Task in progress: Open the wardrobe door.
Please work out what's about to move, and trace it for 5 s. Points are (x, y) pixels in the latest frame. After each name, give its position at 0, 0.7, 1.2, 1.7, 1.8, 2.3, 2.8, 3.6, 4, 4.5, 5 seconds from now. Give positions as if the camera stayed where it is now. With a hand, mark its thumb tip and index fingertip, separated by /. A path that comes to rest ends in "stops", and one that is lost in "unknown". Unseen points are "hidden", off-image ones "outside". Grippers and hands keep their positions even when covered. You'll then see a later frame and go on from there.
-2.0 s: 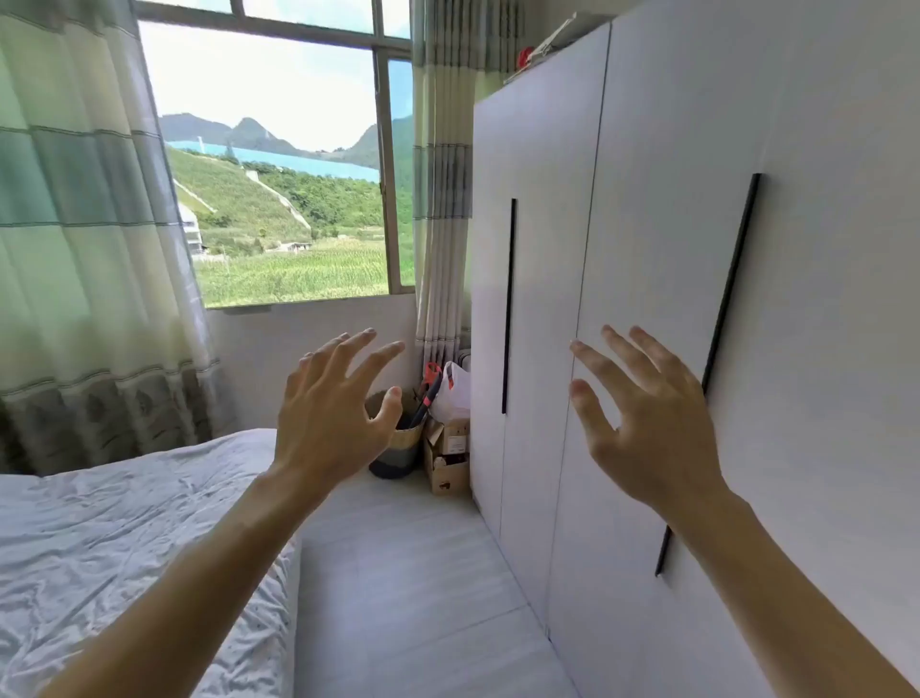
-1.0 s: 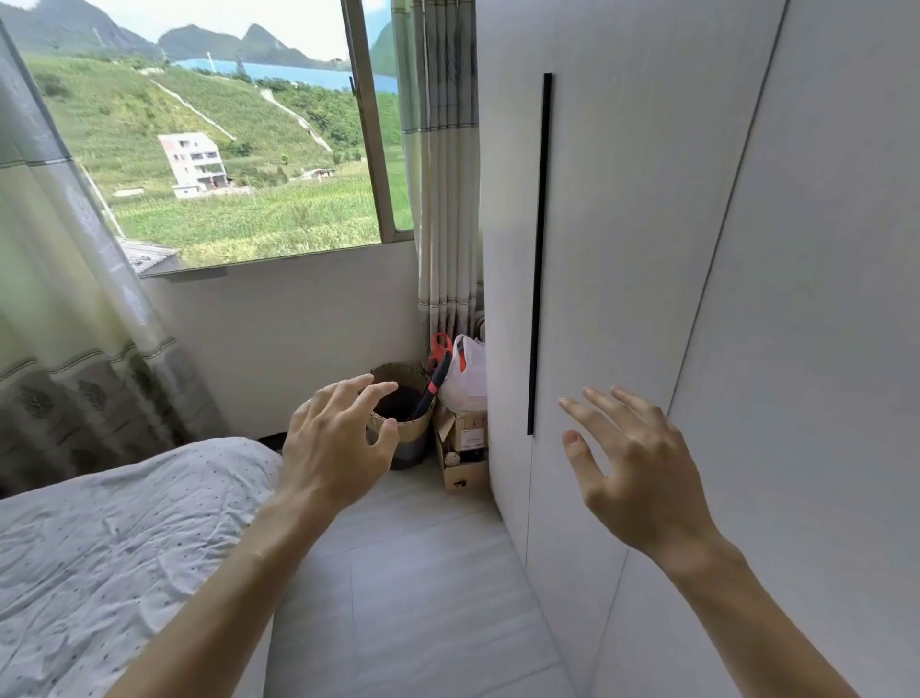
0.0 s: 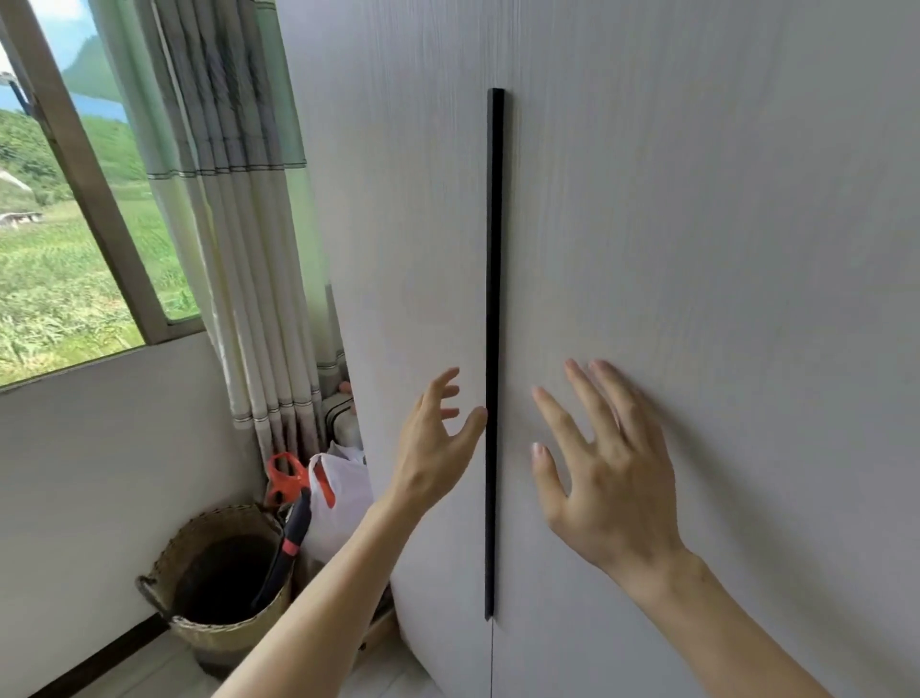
wardrobe door with black handle: (410, 317) (390, 314) (273, 370) (183, 367) (183, 366) (208, 335) (210, 345) (118, 364) (157, 506) stops
plain wardrobe door: (704, 345) (704, 345) (704, 345) (704, 345) (704, 345) (704, 345) (704, 345) (704, 345) (704, 345) (704, 345) (808, 232)
left hand: (484, 410)/(461, 368) (482, 395)/(480, 384) (321, 448)/(321, 437) (182, 459)/(192, 433) (160, 439)/(157, 377) (114, 362)/(32, 273) (39, 347)/outside (11, 421)/(2, 343) (179, 512)/(191, 448) (474, 404)/(460, 339) (513, 346)/(507, 341)
right hand: (546, 437)/(549, 384) (525, 398)/(516, 346) (357, 476)/(394, 408) (185, 513)/(235, 409) (179, 511)/(233, 408) (145, 500)/(208, 402) (94, 481)/(148, 392) (81, 458)/(113, 387) (284, 578)/(311, 520) (584, 455)/(629, 385) (656, 425)/(698, 353)

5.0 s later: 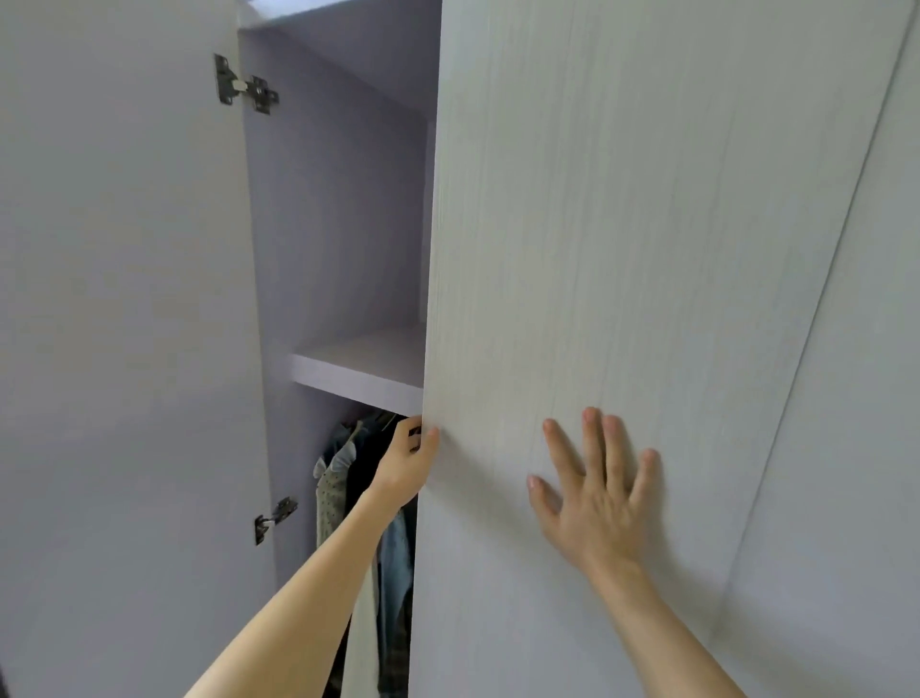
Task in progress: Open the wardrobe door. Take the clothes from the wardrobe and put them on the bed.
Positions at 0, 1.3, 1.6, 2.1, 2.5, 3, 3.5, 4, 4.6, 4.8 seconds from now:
plain wardrobe door: (611, 345) (585, 610) (595, 637) (575, 645) (539, 630) outside outside outside hidden hidden
left hand: (437, 425)/(429, 422) outside outside unknown
right hand: (542, 475)/(562, 422) outside outside outside outside unknown

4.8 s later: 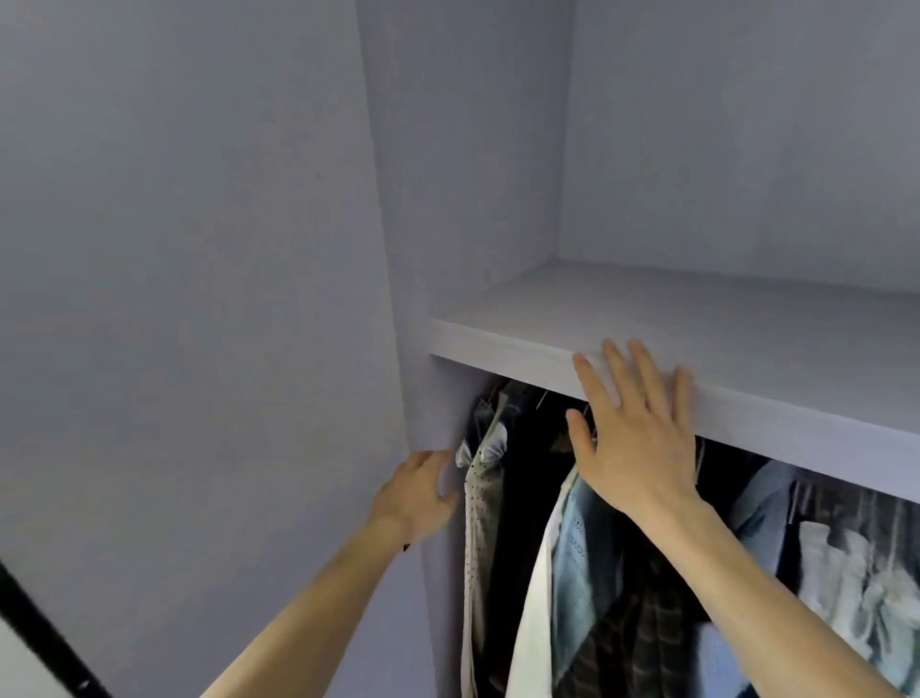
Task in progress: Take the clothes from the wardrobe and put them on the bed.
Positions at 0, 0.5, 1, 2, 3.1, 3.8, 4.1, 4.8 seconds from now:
light blue jeans on pink hanger: hidden (483, 417) (484, 473) (483, 520) (463, 561) outside outside hidden
left hand: (455, 487)/(451, 447) (477, 434)/(466, 420) (488, 432)/(483, 424) (490, 403)/(486, 410) (446, 465)/(444, 483) outside unknown
right hand: (579, 409)/(591, 355) (578, 387)/(588, 342) (577, 383)/(588, 339) (574, 385)/(586, 340) (563, 409)/(580, 354) outside outside unknown

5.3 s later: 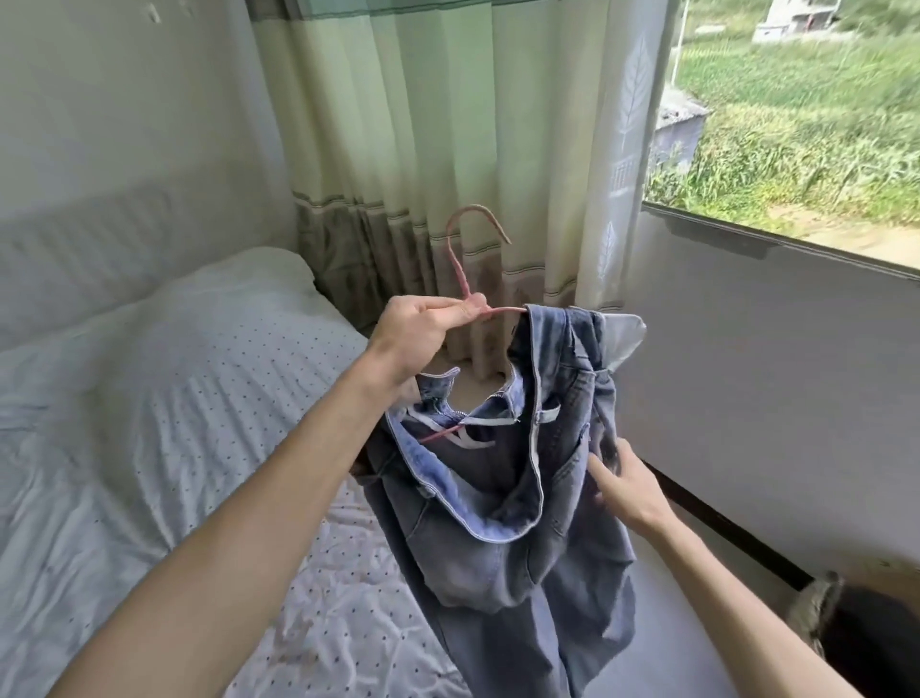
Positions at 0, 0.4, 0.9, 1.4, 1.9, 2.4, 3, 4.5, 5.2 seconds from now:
light blue jeans on pink hanger: (510, 540) (464, 502) (458, 524) (465, 541) stops
left hand: (483, 297)/(489, 312) (394, 306)/(401, 318) (382, 404)/(372, 389) (422, 483)/(422, 455) (522, 436)/(531, 426) outside unknown
right hand: (576, 448)/(587, 455) (508, 471)/(521, 456) (449, 514)/(474, 482) (461, 520)/(475, 500) (562, 447)/(571, 433) outside unknown

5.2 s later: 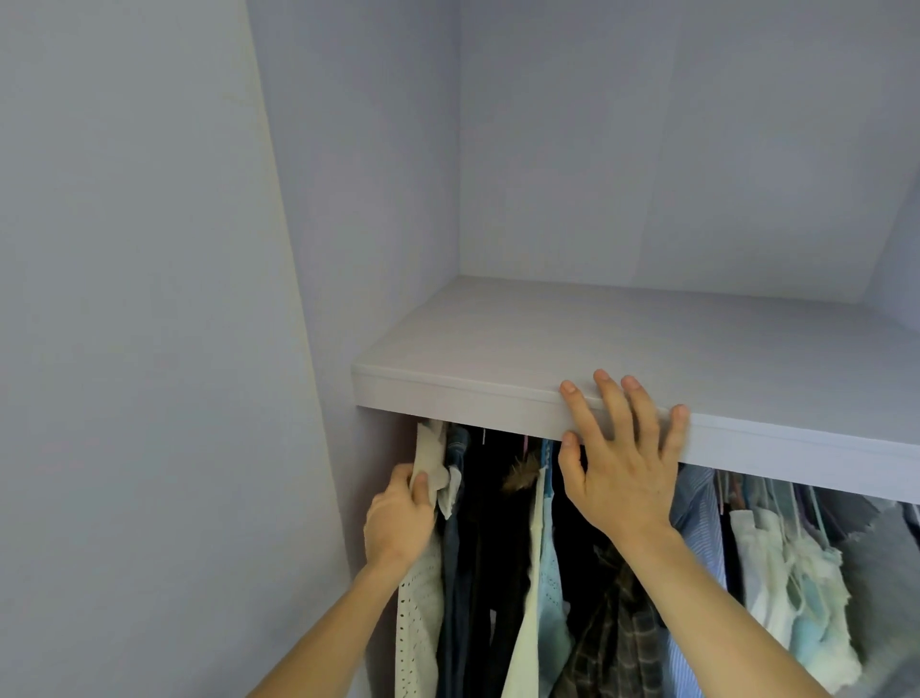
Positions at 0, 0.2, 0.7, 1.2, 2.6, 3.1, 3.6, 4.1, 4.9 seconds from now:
cream polka-dot shirt on blue hanger: (421, 590) (411, 619) outside hidden hidden hidden hidden hidden hidden
left hand: (418, 469)/(422, 471) (396, 524)/(403, 522) outside unknown
right hand: (576, 427)/(576, 375) (569, 440)/(585, 379) outside/(378, 634) outside unknown

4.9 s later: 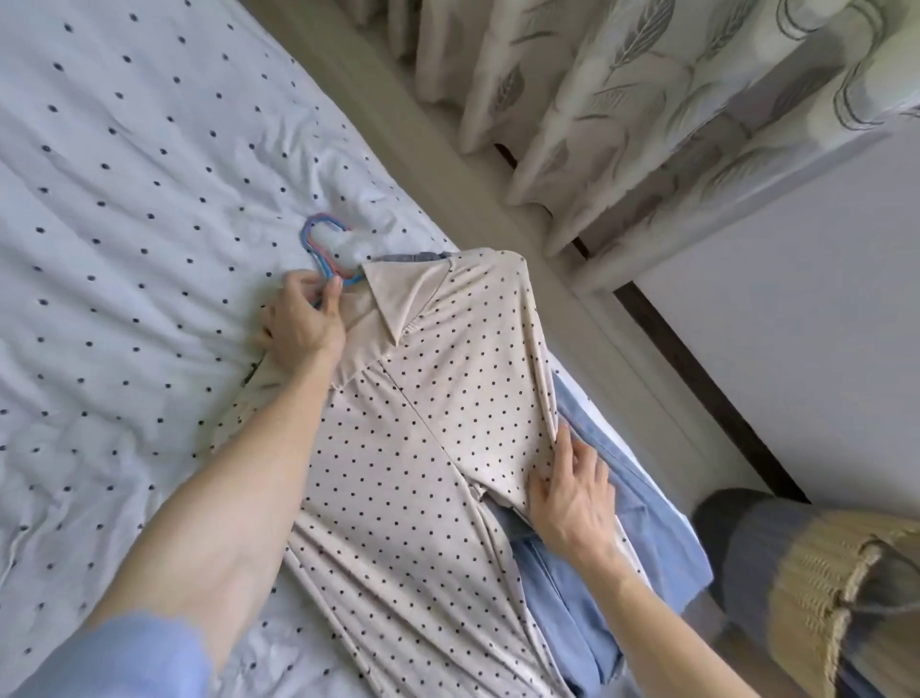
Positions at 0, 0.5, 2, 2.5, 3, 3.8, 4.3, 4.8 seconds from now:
cream polka-dot shirt on blue hanger: (417, 468) (436, 483) hidden hidden hidden hidden hidden hidden
left hand: (332, 274)/(321, 285) (362, 314)/(325, 319) unknown
right hand: (537, 474)/(568, 422) (587, 510)/(601, 456) unknown

